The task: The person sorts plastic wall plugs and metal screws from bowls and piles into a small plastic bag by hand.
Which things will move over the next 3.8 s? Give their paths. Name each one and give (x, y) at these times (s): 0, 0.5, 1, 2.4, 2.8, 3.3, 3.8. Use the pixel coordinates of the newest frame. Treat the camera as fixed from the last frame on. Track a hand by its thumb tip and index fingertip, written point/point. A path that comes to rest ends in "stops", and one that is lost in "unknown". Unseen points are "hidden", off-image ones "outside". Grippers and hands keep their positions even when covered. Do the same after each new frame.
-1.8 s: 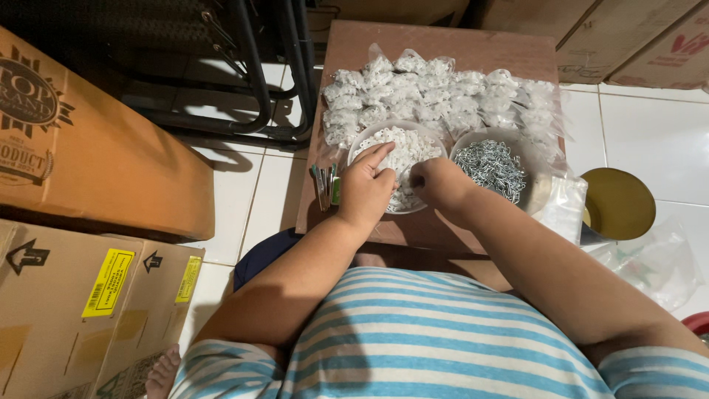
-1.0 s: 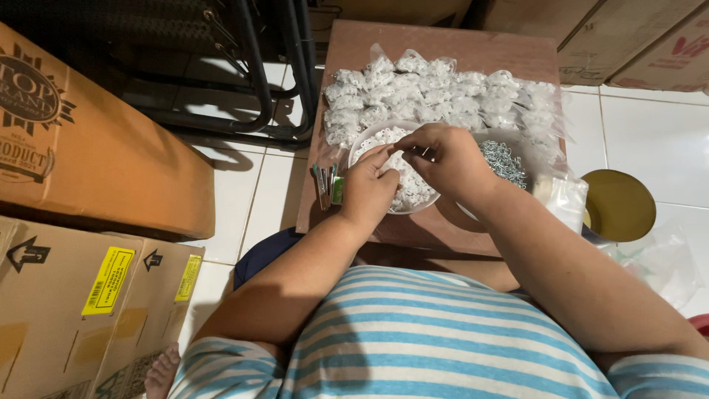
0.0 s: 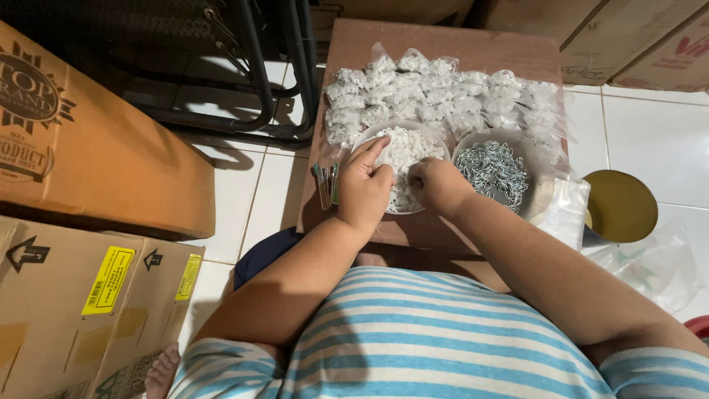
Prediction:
left hand: (381, 171)/(386, 138) (383, 172)/(389, 137) (384, 174)/(391, 139) (385, 173)/(390, 137) (384, 175)/(390, 138) (387, 177)/(393, 141) (396, 177)/(406, 150)
right hand: (416, 184)/(411, 179) (417, 186)/(411, 178) (418, 180)/(418, 172) (407, 203)/(403, 183) (412, 195)/(404, 190) (425, 175)/(418, 169) (409, 158)/(404, 141)

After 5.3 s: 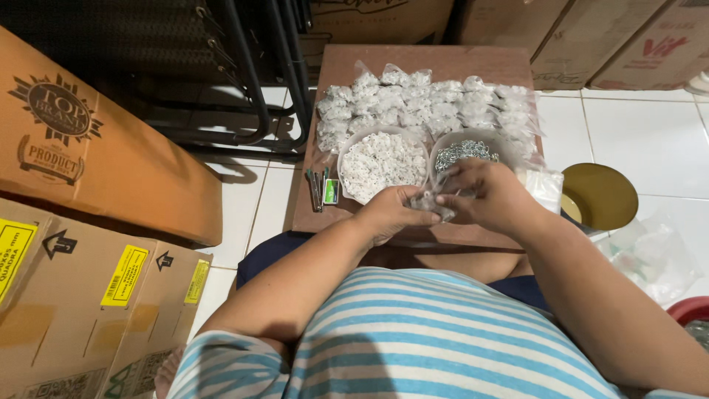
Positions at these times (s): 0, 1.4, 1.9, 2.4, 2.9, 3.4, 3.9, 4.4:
small clear plastic bag of wall plugs and screws: (429, 205) (443, 204) (447, 207) (446, 211) (441, 203) (448, 198) (448, 206) (440, 214)
left hand: (444, 221)/(442, 201) (430, 178)/(443, 184) (434, 174)/(441, 183) (450, 195)/(449, 192) (453, 196)/(453, 185) (436, 163)/(452, 174) (441, 172)/(449, 181) (457, 189)/(459, 191)
right hand: (437, 205)/(438, 196) (451, 191)/(461, 182) (453, 197)/(457, 188) (454, 189)/(461, 179) (445, 202)/(450, 190) (463, 177)/(471, 171) (460, 179)/(469, 174) (452, 189)/(453, 179)

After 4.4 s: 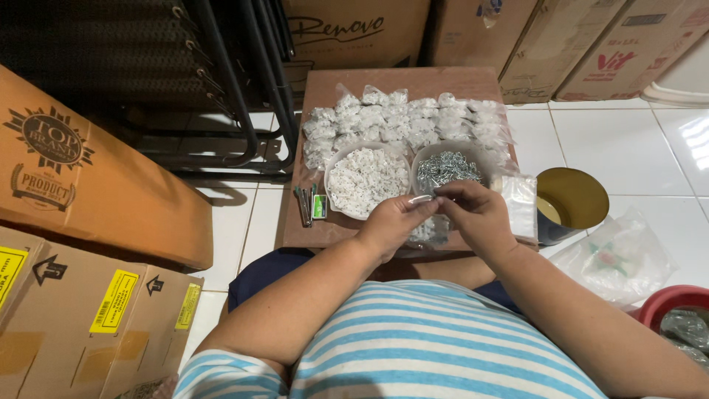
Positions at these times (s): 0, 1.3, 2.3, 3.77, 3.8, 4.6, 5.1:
left hand: (442, 199)/(444, 202) (429, 203)/(429, 190) (429, 209)/(431, 200) (418, 209)/(420, 194) (416, 208)/(418, 194) (304, 194)/(295, 195) (305, 200)/(292, 198)
right hand: (437, 199)/(438, 190) (429, 203)/(433, 193) (436, 207)/(438, 190) (427, 209)/(428, 203) stops

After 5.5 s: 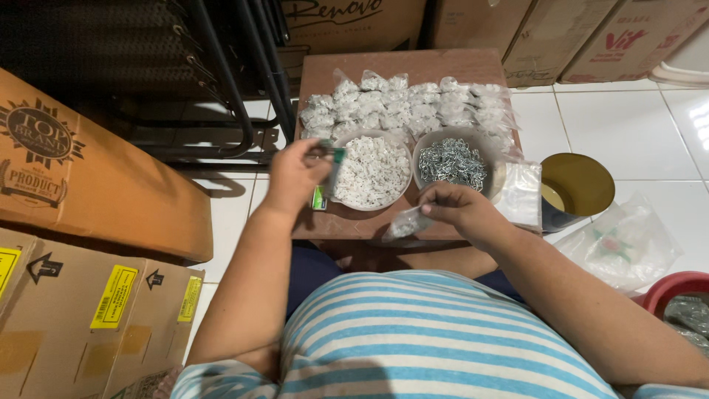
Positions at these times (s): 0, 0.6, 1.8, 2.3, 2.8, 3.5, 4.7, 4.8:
small clear plastic bag of wall plugs and screws: (407, 224) (409, 250) (424, 198) (422, 206) (409, 206) (408, 217) (417, 207) (417, 207)
metal stapler with green tips: (331, 166) (425, 188) (474, 163) (454, 192) (442, 190) (437, 202) stops
left hand: (335, 167)/(328, 145) (421, 187)/(426, 164) (426, 180)/(424, 177) (422, 187)/(422, 185) (413, 188)/(412, 186) (424, 198)/(419, 186) (436, 206)/(427, 189) (436, 207)/(428, 190)
right hand: (421, 210)/(417, 210) (427, 229)/(422, 225) (453, 175)/(446, 166) (444, 192)/(438, 156) (437, 197)/(432, 173) (426, 218)/(429, 187) (426, 212)/(429, 187) (427, 212)/(428, 188)

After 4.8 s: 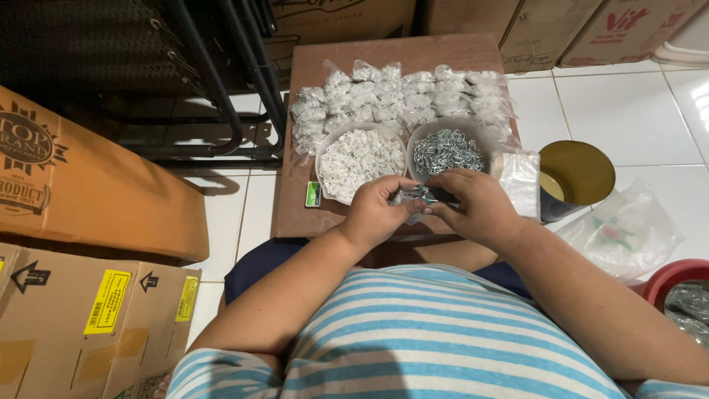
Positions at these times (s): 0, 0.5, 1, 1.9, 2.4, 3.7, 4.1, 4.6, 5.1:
small clear plastic bag of wall plugs and screws: (412, 204) (415, 208) (418, 206) (591, 175) (571, 184) (500, 175) (508, 175) (531, 144) (448, 197)
metal stapler with green tips: (431, 195) (436, 187) (459, 173) (624, 177) (606, 193) (527, 140) (533, 139) (573, 114) (491, 157)
small green staple box: (312, 194) (312, 194) (312, 194) (312, 194) (310, 188) (416, 213) (415, 215) (417, 212) hidden
left hand: (432, 204)/(423, 186) (421, 180)/(424, 175) (417, 175)/(426, 169) (305, 181)/(310, 169) (316, 200)/(309, 184) (404, 211)/(413, 210) (406, 218)/(413, 211) (416, 205)/(427, 186) (442, 224)/(457, 198)
right hand: (423, 209)/(424, 184) (426, 198)/(429, 179) (433, 196)/(438, 169) (593, 180)/(606, 175) (580, 189)/(588, 187) (505, 151)/(522, 139) (519, 146)/(529, 149) (556, 122)/(559, 124) (463, 175)/(463, 160)

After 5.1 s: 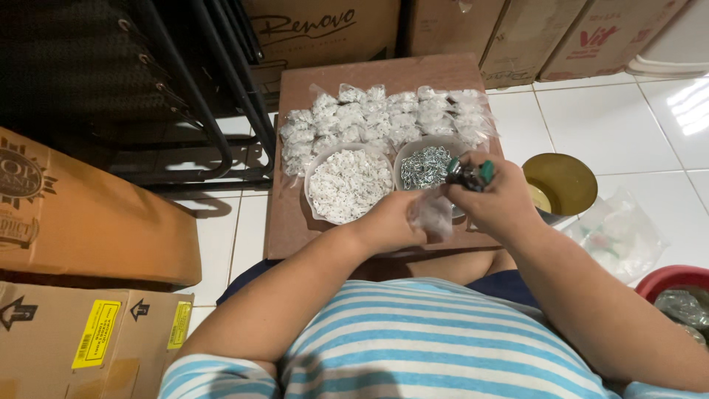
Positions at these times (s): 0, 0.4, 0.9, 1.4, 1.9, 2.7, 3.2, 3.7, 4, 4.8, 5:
small clear plastic bag of wall plugs and screws: (432, 214) (434, 241) (433, 235) (430, 232) (429, 220) (424, 224) (423, 224) (421, 226) (421, 228) (423, 229) (424, 223)
metal stapler with green tips: (470, 175) (479, 177) (477, 201) (481, 195) (481, 185) (474, 197) (482, 193) (455, 208) (465, 201) stops
left hand: (427, 241)/(442, 214) (435, 243)/(452, 226) (436, 225)/(445, 216) (426, 214)/(438, 219) (411, 197)/(431, 194) (407, 194)/(421, 184) (406, 195)/(426, 183) (403, 193)/(420, 182) (406, 194)/(424, 183) (416, 210)/(419, 181) (413, 203)/(406, 173)
right hand: (445, 193)/(444, 178) (458, 197)/(455, 187) (455, 212)/(458, 198) (466, 218)/(466, 191) (442, 203)/(455, 182) (441, 201)/(456, 186) (444, 191)/(454, 183) (430, 211)/(435, 201) (441, 210)/(442, 194) (437, 214)/(436, 202) (436, 216)/(435, 204)

